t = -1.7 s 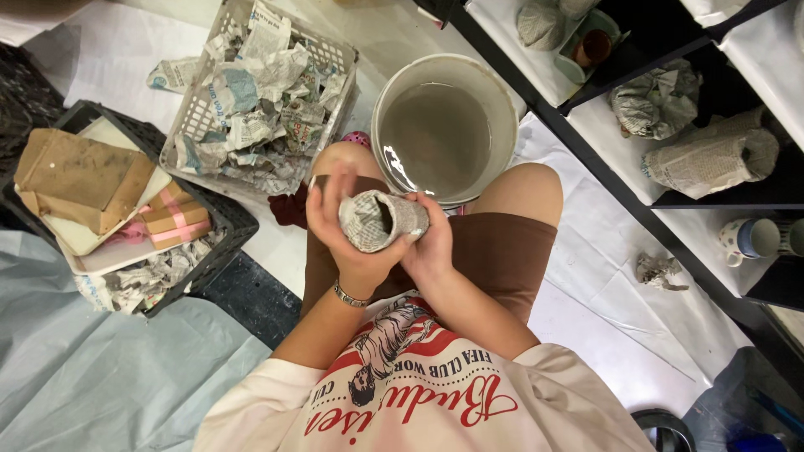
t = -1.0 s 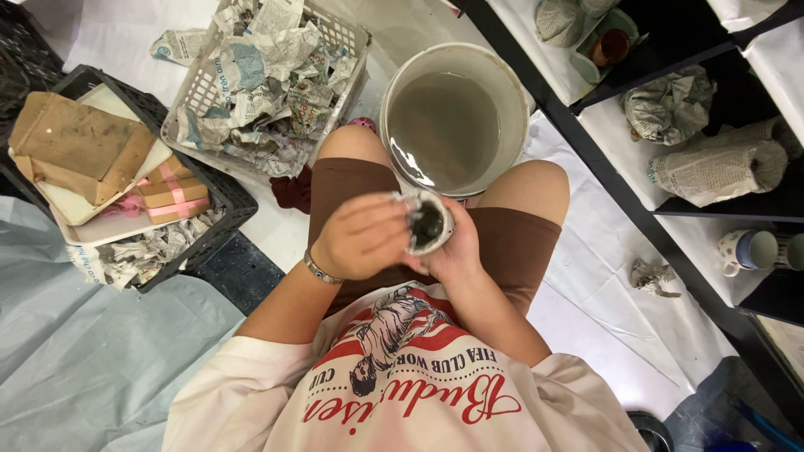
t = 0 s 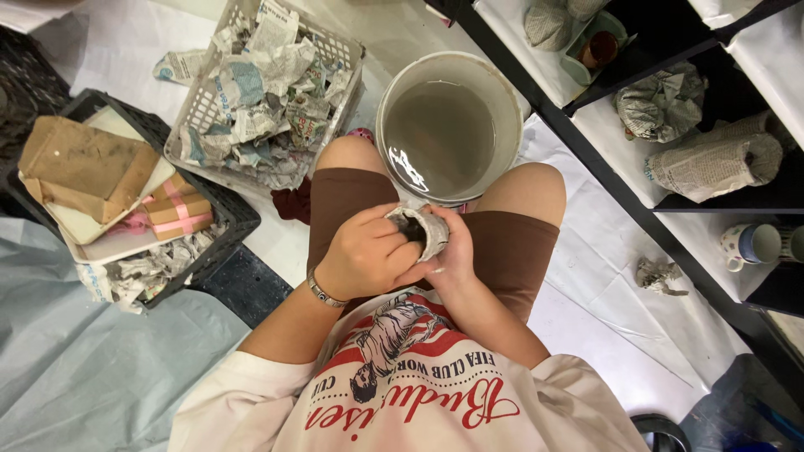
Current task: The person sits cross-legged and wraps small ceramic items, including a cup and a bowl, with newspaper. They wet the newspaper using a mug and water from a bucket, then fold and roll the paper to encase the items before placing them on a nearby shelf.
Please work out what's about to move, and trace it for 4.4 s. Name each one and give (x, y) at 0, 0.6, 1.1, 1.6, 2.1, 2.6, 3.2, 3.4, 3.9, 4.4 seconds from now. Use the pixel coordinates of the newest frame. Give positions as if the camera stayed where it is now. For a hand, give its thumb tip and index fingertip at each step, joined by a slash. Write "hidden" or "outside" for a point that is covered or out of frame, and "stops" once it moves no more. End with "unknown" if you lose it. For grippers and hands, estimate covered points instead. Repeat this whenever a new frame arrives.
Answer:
newspaper-wrapped cylindrical cup: (417, 232) (426, 231) (408, 229) (379, 213) (416, 221) (499, 210) outside outside outside hidden
left hand: (435, 262)/(413, 250) (438, 261)/(416, 253) (442, 256)/(398, 181) (409, 226)/(381, 181) (443, 232)/(420, 190) (452, 257)/(439, 174) (377, 196)/(369, 165) (374, 197)/(368, 167) (379, 194)/(373, 164) (385, 180)/(377, 150)
right hand: (437, 206)/(427, 211) (441, 201)/(430, 205) (439, 195)/(425, 196) (449, 202)/(442, 166) (410, 248)/(415, 204) (486, 231)/(508, 189) outside outside outside outside

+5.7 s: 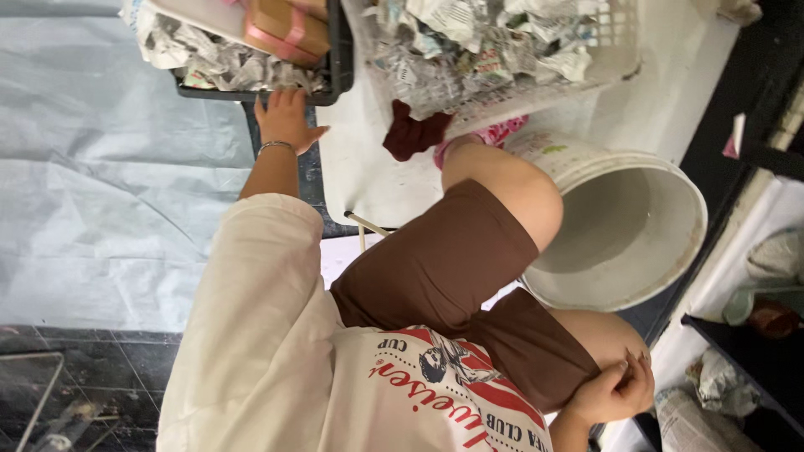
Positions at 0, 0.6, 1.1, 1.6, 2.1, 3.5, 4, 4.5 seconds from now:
black plastic crate holding tray and cardboard: (251, 31) (257, 52) (276, 91) (281, 103) (290, 103) (295, 73) stops
left hand: (325, 127)/(302, 92) (334, 103)/(332, 105) (368, 146)/(359, 142) (271, 150)/(248, 139) (258, 148)/(250, 148) (349, 130)/(309, 108) (330, 124)/(307, 115) (447, 101)/(448, 78)
right hand: (621, 367)/(627, 355) (627, 352)/(632, 342) (622, 340)/(626, 329) (628, 338)/(633, 328) (635, 336)/(637, 326) (632, 337)/(636, 327) (632, 333)/(634, 322) (625, 336)/(631, 324)

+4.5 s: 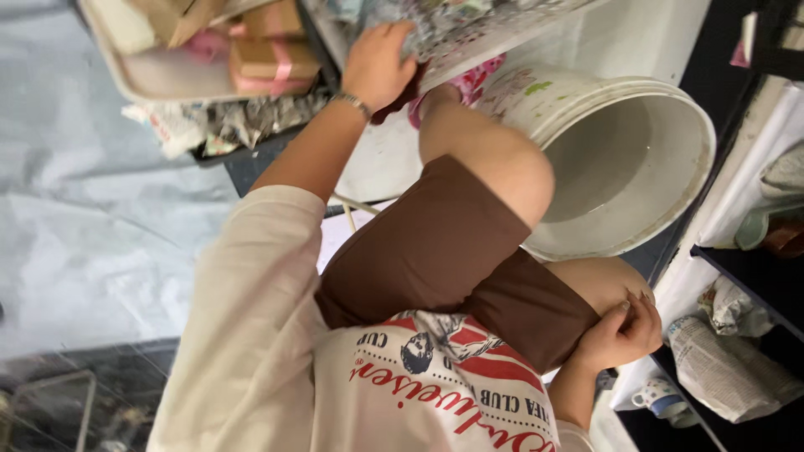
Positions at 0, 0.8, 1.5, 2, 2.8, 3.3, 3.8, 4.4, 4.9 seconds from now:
newspaper sheet with blue headline: hidden hidden hidden hidden hidden outside (412, 4) outside outside
left hand: (411, 56)/(409, 27) (423, 30)/outside (397, 52)/(398, 42) (400, 47)/(411, 9) outside (466, 37)/(478, 30) (375, 3)/(368, 7) outside (382, 49)/(354, 4)
right hand: (622, 305)/(629, 293) (613, 314)/(620, 304) (614, 313)/(622, 304) (617, 316)/(625, 305) (613, 311)/(621, 301) (613, 312)/(621, 303) (614, 315)/(620, 306) (602, 327)/(611, 319) (593, 322)/(603, 315)

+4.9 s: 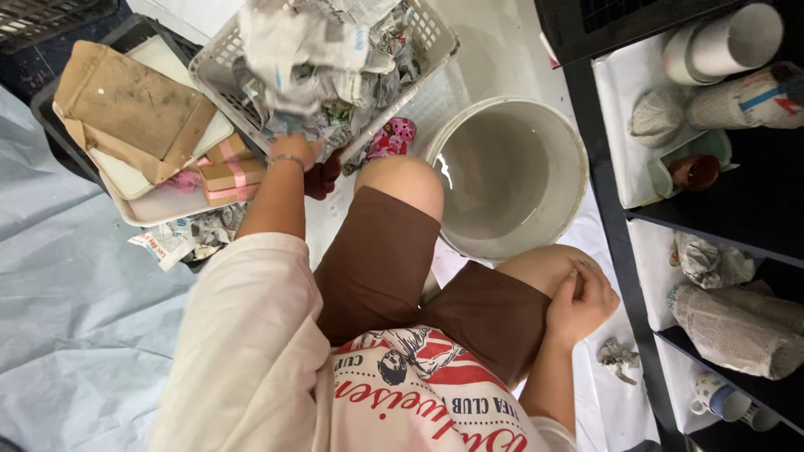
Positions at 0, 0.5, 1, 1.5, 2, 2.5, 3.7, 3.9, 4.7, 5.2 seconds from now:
newspaper sheet with blue headline: (305, 53) (305, 53) (305, 53) (305, 53) (305, 53) (305, 53) hidden hidden outside outside
left hand: (322, 136)/(294, 115) (416, 193)/(413, 156) (423, 192)/(419, 161) (402, 186)/(393, 154) (410, 173)/(399, 141) (411, 187)/(405, 155) (345, 98)/(334, 99) (358, 38)/(348, 28) (357, 30)/(349, 36) (297, 28)/(319, 20)
right hand: (571, 272)/(575, 261) (565, 270)/(569, 258) (558, 279)/(567, 266) (481, 299)/(483, 286) (481, 288)/(484, 273) (472, 289)/(474, 272) (457, 250)/(451, 247) (454, 252)/(446, 250) (448, 241)/(441, 245) (453, 250)/(450, 239)

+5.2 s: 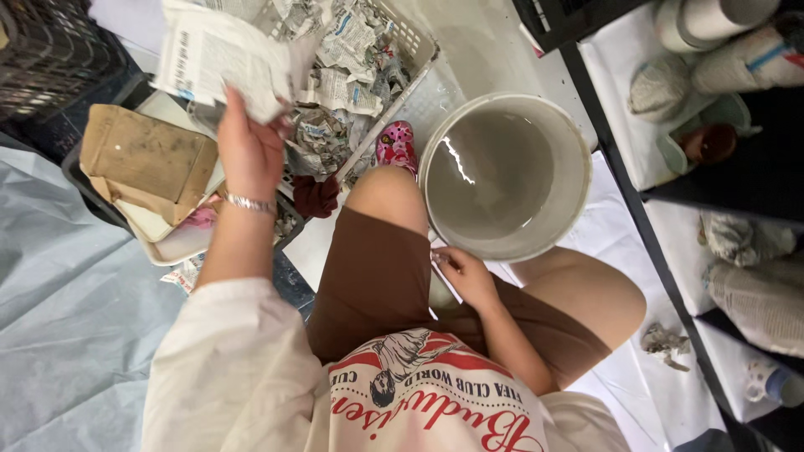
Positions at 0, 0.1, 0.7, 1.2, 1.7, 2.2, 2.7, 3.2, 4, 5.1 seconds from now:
small brown ceramic cup: (710, 143) (710, 143) (710, 143) (710, 143) (710, 143) (710, 143) (709, 136) (683, 292) (509, 379) (421, 313)
newspaper sheet with blue headline: (229, 60) (257, 83) (470, 261) (447, 226) (457, 241) (455, 265) (438, 248) (480, 276) (445, 310) (407, 260)
left hand: (231, 92)/(254, 77) (257, 124)/(283, 107) (439, 269)/(462, 266) (427, 252)/(448, 237) (438, 256)/(438, 239) (439, 257)/(447, 243) (428, 248)/(436, 239) (465, 272)/(478, 253) (445, 300)/(455, 291) (402, 261)/(400, 258)
right hand: (441, 262)/(438, 251) (441, 265)/(442, 244) (522, 316)/(517, 262) (512, 275)/(503, 269) (520, 278)/(517, 262) (692, 156)/(741, 141) (682, 143)/(684, 141) (662, 316)/(671, 311) (505, 415)/(511, 408) (420, 344)/(419, 332)

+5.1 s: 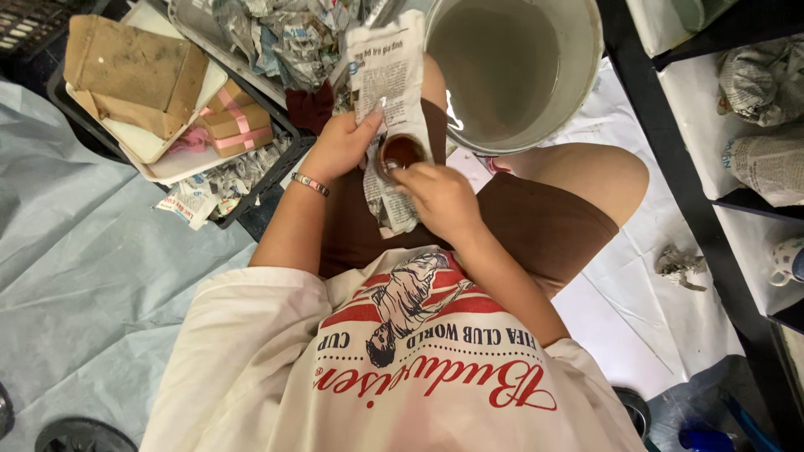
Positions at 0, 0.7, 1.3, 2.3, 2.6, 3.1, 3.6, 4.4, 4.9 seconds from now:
newspaper sheet with blue headline: (388, 119) (407, 169) (403, 177) (407, 178) (412, 175) (413, 158) (397, 172) (405, 151) (397, 156)
left hand: (382, 116)/(381, 124) (386, 168)/(394, 154) (399, 205)/(389, 163) (406, 176)/(387, 148) (407, 180)/(390, 149) (403, 177)/(414, 140) (395, 185)/(406, 161) (399, 156)/(399, 151) (392, 154)/(406, 107)
right hand: (401, 191)/(398, 173) (401, 186)/(398, 169) (419, 209)/(420, 188) (435, 208)/(423, 189) (446, 203)/(438, 187) (432, 168)/(435, 160) (415, 171)/(425, 167) (429, 188)/(433, 169) (415, 185)/(444, 141)

